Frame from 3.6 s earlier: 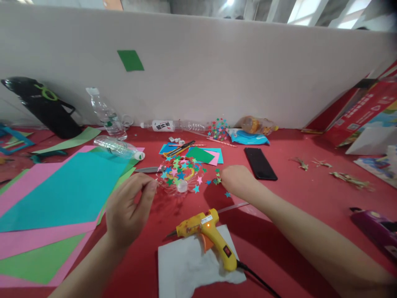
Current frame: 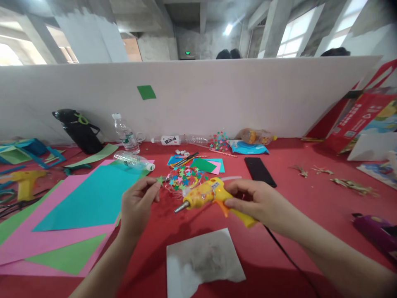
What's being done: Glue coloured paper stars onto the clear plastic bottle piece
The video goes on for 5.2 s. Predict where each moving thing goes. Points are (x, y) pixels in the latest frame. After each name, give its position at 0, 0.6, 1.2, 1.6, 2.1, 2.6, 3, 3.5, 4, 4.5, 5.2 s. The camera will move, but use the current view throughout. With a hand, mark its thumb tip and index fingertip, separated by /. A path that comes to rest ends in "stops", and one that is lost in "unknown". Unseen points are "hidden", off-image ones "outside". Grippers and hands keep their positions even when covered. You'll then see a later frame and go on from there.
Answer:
yellow hot glue gun: (215, 195) (232, 188) (229, 208) (229, 208) (228, 210) (229, 210) (227, 208) (207, 225) (212, 232) (217, 236) (217, 236)
light green paper star: (160, 180) (181, 196) (183, 198) (184, 198) (184, 199) (183, 198) (178, 197) (169, 189) (187, 201) (190, 207) (197, 180)
left hand: (160, 184)/(161, 191) (179, 198)/(180, 207) (180, 200)/(183, 209) (180, 200)/(183, 209) (179, 199)/(183, 209) (180, 199)/(183, 208) (172, 198)/(175, 206) (163, 193)/(166, 198) (184, 200)/(184, 209) (188, 209)/(185, 220) (184, 200)/(187, 192)
right hand: (225, 199)/(224, 198) (222, 206)/(218, 203) (212, 217)/(217, 216) (211, 217)/(219, 220) (210, 218)/(216, 220) (209, 218)/(217, 221) (208, 219)/(220, 222) (205, 236)/(209, 240) (208, 216)/(215, 222) (197, 213)/(195, 215) (200, 179)/(201, 184)

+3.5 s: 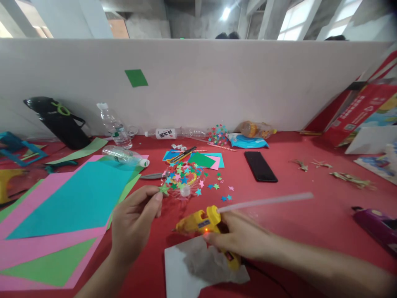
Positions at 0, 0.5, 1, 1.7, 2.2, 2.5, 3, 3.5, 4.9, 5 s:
yellow hot glue gun: (206, 223) (212, 231) (217, 235) stops
light green paper star: (164, 190) (186, 201) (190, 210) (197, 179) (193, 192) (194, 194) (193, 193) (194, 195) (190, 196) (190, 195)
left hand: (158, 194)/(161, 200) (182, 201)/(182, 210) (187, 212)/(184, 224) (181, 200)/(185, 192) (188, 194)/(190, 186) (187, 197)/(191, 190) (186, 199)/(192, 190) (185, 198)/(193, 192) (183, 196)/(190, 198) (184, 197)/(191, 197)
right hand: (206, 239)/(210, 242) (209, 217)/(217, 223) (198, 216)/(195, 217) (200, 178)/(201, 183) (197, 189)/(197, 195) (197, 190)/(198, 195) (198, 188)/(199, 196) (203, 196)/(196, 196) (195, 194)/(194, 195) (196, 194)/(194, 195)

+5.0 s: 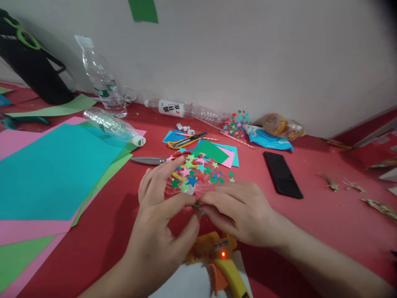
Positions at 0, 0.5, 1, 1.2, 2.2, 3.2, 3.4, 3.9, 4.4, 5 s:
clear plastic bottle piece with stars: (192, 178) (191, 178) (192, 178) (193, 176) (193, 180) (192, 177) (191, 177) (189, 178) (185, 178) (184, 176)
light green paper star: (198, 204) hidden hidden hidden (199, 203) (195, 200) (195, 199) (191, 194) hidden hidden
left hand: (189, 206)/(199, 207) (188, 199)/(199, 206) (186, 203)/(202, 207) (184, 203)/(199, 208) (188, 205)/(200, 203) (185, 201)/(195, 194) (183, 196)/(191, 195) (180, 191)/(182, 178) (155, 177)/(152, 165) (164, 194)/(167, 169)
right hand: (207, 207)/(203, 205) (207, 204)/(201, 203) (207, 203)/(202, 203) (206, 203)/(201, 205) (207, 204)/(203, 205) (208, 204)/(200, 197) (206, 206)/(201, 196) (207, 206)/(205, 204) (219, 186)/(212, 185) (231, 170)/(228, 176)

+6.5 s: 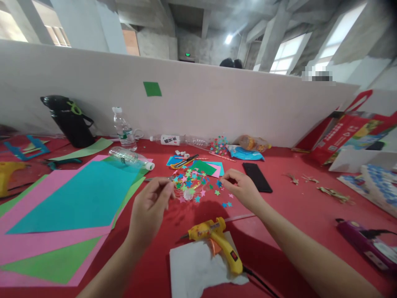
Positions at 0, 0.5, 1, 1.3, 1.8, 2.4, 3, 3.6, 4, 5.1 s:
yellow hot glue gun: (216, 234) (216, 234) (209, 233) (217, 207) (234, 185) (227, 202) (225, 204) (225, 204) (225, 204) (210, 236)
blue paper star: (219, 184) (203, 210) (176, 186) (167, 182) (177, 187) (186, 195) (186, 195) (186, 194) (186, 194) (178, 187)
left hand: (176, 189)/(177, 194) (204, 206)/(201, 222) (173, 186)/(174, 196) (164, 184)/(166, 191) (176, 190)/(178, 199) (184, 195)/(185, 207) (184, 197)/(188, 207) (184, 197)/(188, 206) (184, 196)/(187, 207) (177, 190)/(178, 199)
right hand: (222, 181)/(221, 188) (212, 212)/(208, 211) (219, 249)/(230, 247) (229, 217)/(235, 218) (231, 203)/(227, 200) (219, 211)/(214, 216) (216, 213)/(216, 222) (217, 213)/(215, 221) (217, 213)/(214, 220) (210, 242)/(227, 251)

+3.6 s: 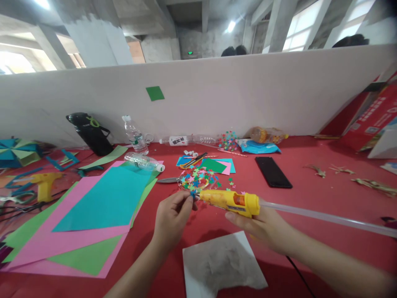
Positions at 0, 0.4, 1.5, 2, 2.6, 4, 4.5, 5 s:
yellow hot glue gun: (234, 203) (234, 203) (222, 235) stops
blue paper star: (193, 194) (193, 194) (185, 187) (197, 204) stops
left hand: (190, 197)/(195, 206) (191, 197)/(195, 207) (183, 190)/(185, 199) (196, 204)/(191, 216) (193, 202)/(197, 196) (191, 205)/(200, 199) stops
right hand: (224, 214)/(224, 221) (224, 214)/(223, 221) (222, 242)/(241, 251) (203, 208)/(203, 212) (205, 204)/(209, 208) (204, 204)/(207, 211) stops

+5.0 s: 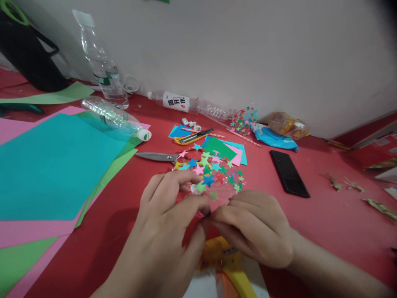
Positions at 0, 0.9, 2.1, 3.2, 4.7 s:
clear plastic bottle piece with stars: (205, 179) (203, 178) (195, 173) (197, 173) (198, 173)
left hand: (194, 213)/(209, 209) (192, 201)/(200, 209) (181, 188)/(183, 191) stops
right hand: (218, 219)/(217, 227) (216, 213)/(211, 216) (218, 188)/(214, 188) (219, 191)/(214, 190) (215, 195)/(210, 192)

